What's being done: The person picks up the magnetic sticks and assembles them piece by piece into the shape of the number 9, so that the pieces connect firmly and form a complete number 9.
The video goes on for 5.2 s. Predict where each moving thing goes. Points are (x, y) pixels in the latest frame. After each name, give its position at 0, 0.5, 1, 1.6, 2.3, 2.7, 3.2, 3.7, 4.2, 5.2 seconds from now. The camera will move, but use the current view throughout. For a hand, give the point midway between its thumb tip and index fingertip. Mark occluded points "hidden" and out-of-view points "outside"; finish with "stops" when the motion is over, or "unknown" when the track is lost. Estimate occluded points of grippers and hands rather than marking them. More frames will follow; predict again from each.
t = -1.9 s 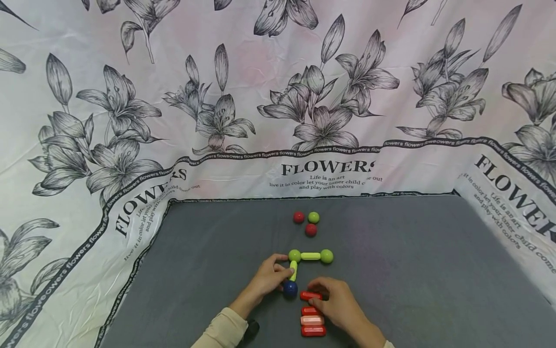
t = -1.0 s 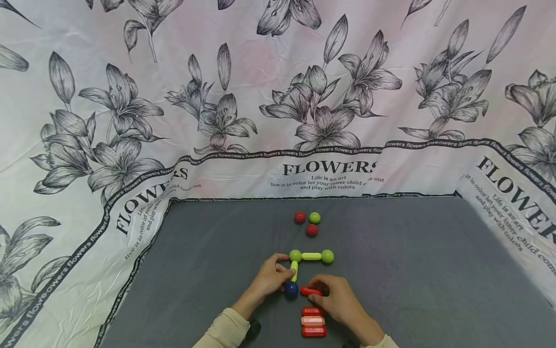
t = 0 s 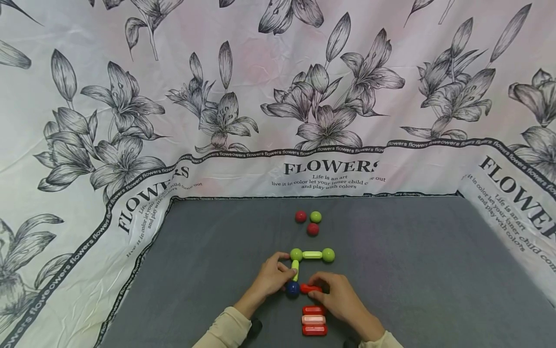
left hand: (298, 263) (297, 263) (303, 271) (309, 282) (310, 284) (310, 284) (311, 282) (310, 282) (311, 282) (311, 273)
right hand: (311, 289) (311, 288) (310, 287) (311, 288) (317, 289) (316, 299) (316, 306) (318, 305) stops

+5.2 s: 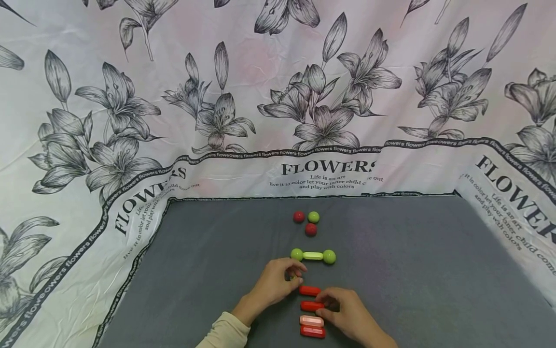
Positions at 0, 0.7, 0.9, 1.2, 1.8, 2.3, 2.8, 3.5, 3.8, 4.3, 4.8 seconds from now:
red magnetic stick: (312, 306) (326, 289) (330, 283) (334, 278) (339, 273) (339, 269) (340, 268) (332, 271) stops
left hand: (308, 274) (300, 254) (300, 253) (300, 256) (301, 259) (303, 261) (303, 262) (303, 262) (304, 262) (308, 264) (320, 279)
right hand: (318, 306) (333, 290) (336, 284) (340, 279) (345, 273) (344, 270) (346, 270) (336, 276) (336, 277) stops

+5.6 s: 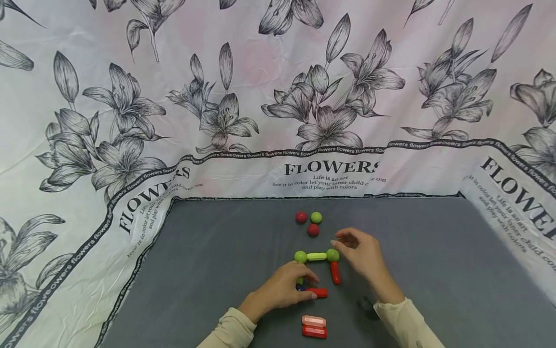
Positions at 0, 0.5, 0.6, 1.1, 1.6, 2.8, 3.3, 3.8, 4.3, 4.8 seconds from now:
red magnetic ball: (313, 230) (313, 230) (313, 230) (313, 230) (310, 227) (314, 230) (326, 225) (333, 239) (328, 271) (325, 285)
right hand: (337, 239) (328, 219) (326, 218) (322, 221) (317, 223) (314, 228) (327, 224) (335, 236) (329, 268) (325, 282)

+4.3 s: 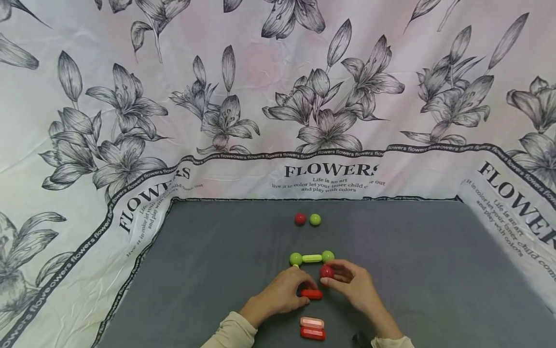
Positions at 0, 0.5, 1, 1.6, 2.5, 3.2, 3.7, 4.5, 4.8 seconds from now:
red magnetic ball: (327, 273) (324, 286) (328, 290) stops
right hand: (328, 269) (324, 283) (327, 287) (327, 289) (329, 265) (327, 270) (329, 271) (330, 272) (331, 276)

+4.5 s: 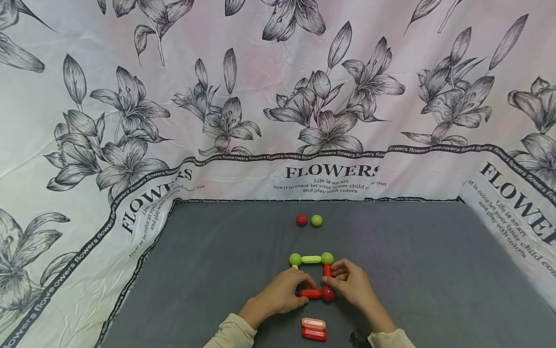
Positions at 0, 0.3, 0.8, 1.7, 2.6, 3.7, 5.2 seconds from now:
pink magnetic stick: (313, 323) (313, 323) (313, 323) (314, 323) (314, 323) (342, 310) (334, 310)
right hand: (331, 273) (332, 277) (320, 309) (318, 319) (318, 322) (348, 310) (336, 315)

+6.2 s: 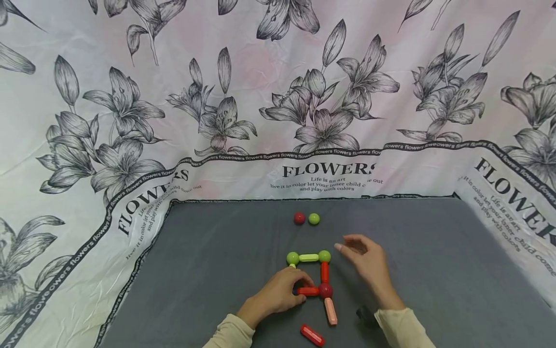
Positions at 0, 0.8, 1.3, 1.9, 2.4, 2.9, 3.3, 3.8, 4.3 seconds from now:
green magnetic ball: (314, 218) (314, 218) (314, 218) (314, 218) (314, 218) (313, 220) (314, 219) (316, 215) (321, 207)
right hand: (344, 241) (328, 202) (318, 204) (316, 205) (315, 209) (312, 213) (313, 213) (314, 210) (318, 203)

